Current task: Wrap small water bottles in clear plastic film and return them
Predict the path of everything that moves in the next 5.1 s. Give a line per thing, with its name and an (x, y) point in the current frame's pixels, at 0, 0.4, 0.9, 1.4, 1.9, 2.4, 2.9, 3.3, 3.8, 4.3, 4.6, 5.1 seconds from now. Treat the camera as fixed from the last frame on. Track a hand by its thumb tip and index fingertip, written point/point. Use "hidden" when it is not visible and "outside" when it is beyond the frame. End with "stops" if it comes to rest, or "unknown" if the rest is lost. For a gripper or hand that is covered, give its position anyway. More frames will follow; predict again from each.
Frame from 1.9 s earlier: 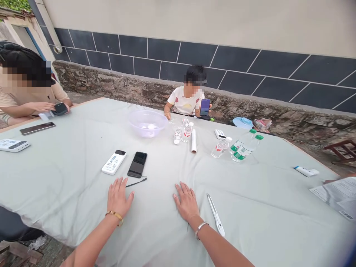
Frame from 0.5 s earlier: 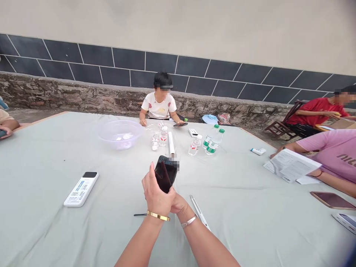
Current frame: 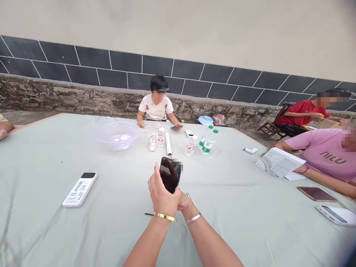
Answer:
black smartphone with wrist strap: (168, 173) (172, 175) (170, 180) (149, 191) (148, 193) (153, 183) (165, 186) (170, 176) (182, 143) (184, 141) stops

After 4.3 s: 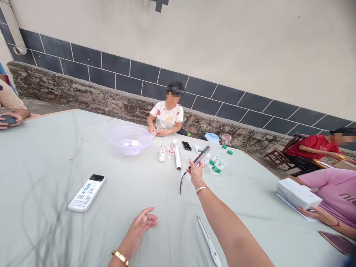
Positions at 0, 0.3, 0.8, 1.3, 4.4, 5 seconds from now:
black smartphone with wrist strap: (199, 158) (201, 157) (202, 158) (182, 165) (109, 184) (109, 184)
left hand: (145, 213)/(153, 209) (146, 213)/(154, 209) (146, 213)/(153, 208) (146, 214)/(154, 208) (141, 262)/(141, 242) (143, 255)/(141, 230)
right hand: (189, 158)/(199, 160) (190, 158)/(200, 161) (191, 159)/(201, 161) (178, 167)/(176, 171) (156, 251)/(147, 239) (151, 252)/(147, 241)

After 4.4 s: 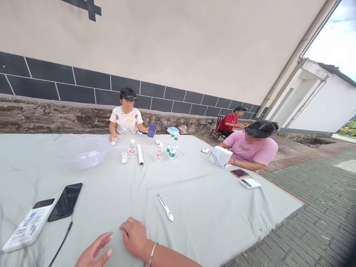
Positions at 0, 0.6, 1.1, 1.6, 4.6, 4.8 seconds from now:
left hand: (109, 247)/(112, 235) (115, 244)/(112, 226) unknown
right hand: (126, 233)/(117, 229) (122, 238)/(118, 232) (122, 239)/(117, 231) (121, 239)/(120, 233) (125, 213)/(121, 196) (136, 215)/(130, 202)

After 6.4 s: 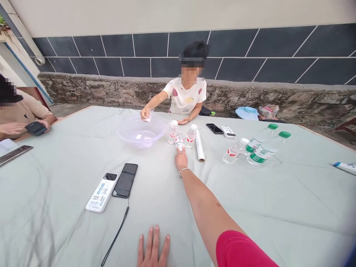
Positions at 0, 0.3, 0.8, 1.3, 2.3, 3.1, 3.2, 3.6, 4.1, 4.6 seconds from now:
small water bottle with red label: (179, 142) (183, 156) outside outside outside outside outside outside outside outside
white utility knife: (250, 264) (250, 264) (250, 264) (244, 255) outside (254, 264) stops
piece of clear plastic film: hidden hidden hidden hidden hidden outside outside outside (199, 262) (194, 261)
left hand: (171, 261)/(167, 235) (169, 257)/(167, 232) (158, 256)/(155, 224) outside/(171, 249) (185, 260)/outside (187, 245)/(188, 259) (185, 251)/(190, 256) (185, 258)/(179, 242) (180, 238)/(179, 235) (185, 230)/(178, 228)
right hand: (176, 156)/(176, 149) (183, 167)/(180, 164) (215, 265)/(215, 261) (234, 241)/(234, 230) outside/(238, 260) (205, 266)/(200, 238) outside/(191, 253) outside (211, 249)/(214, 263) (213, 242)/(209, 247)

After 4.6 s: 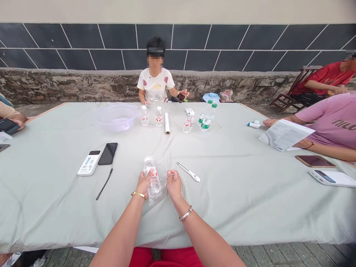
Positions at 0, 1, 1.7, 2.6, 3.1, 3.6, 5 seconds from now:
small water bottle with red label: (152, 179) (148, 178) (151, 170) (140, 178) (135, 179) (139, 178) (154, 170)
piece of clear plastic film: (159, 182) (160, 181) hidden (153, 179) (150, 178) (151, 174) (139, 183)
left hand: (153, 167)/(151, 170) (146, 172)/(143, 165) (154, 173)/(156, 170) (134, 176)/(135, 177) (129, 174)/(131, 178) (130, 173)/(132, 177) (128, 178)/(122, 166)
right hand: (169, 169)/(169, 174) (170, 187)/(175, 194) (142, 181)/(138, 174) (160, 174)/(159, 166) (160, 173)/(156, 170) (134, 180)/(143, 165) (155, 172)/(154, 168)

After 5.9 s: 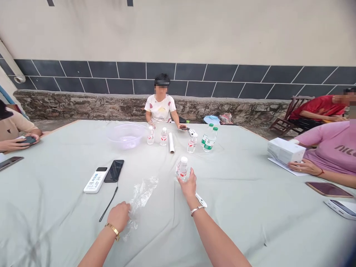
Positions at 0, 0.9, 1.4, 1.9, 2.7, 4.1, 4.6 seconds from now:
small water bottle with red label: (182, 170) (183, 172) (183, 172) (183, 172) (183, 172) (182, 170) (170, 154)
piece of clear plastic film: (140, 199) (142, 224) (148, 206) (155, 222) (153, 217) (151, 200) hidden
left hand: (124, 216)/(129, 214) (139, 212)/(131, 219) (141, 194)/(140, 196) (153, 210)/(147, 219) unknown

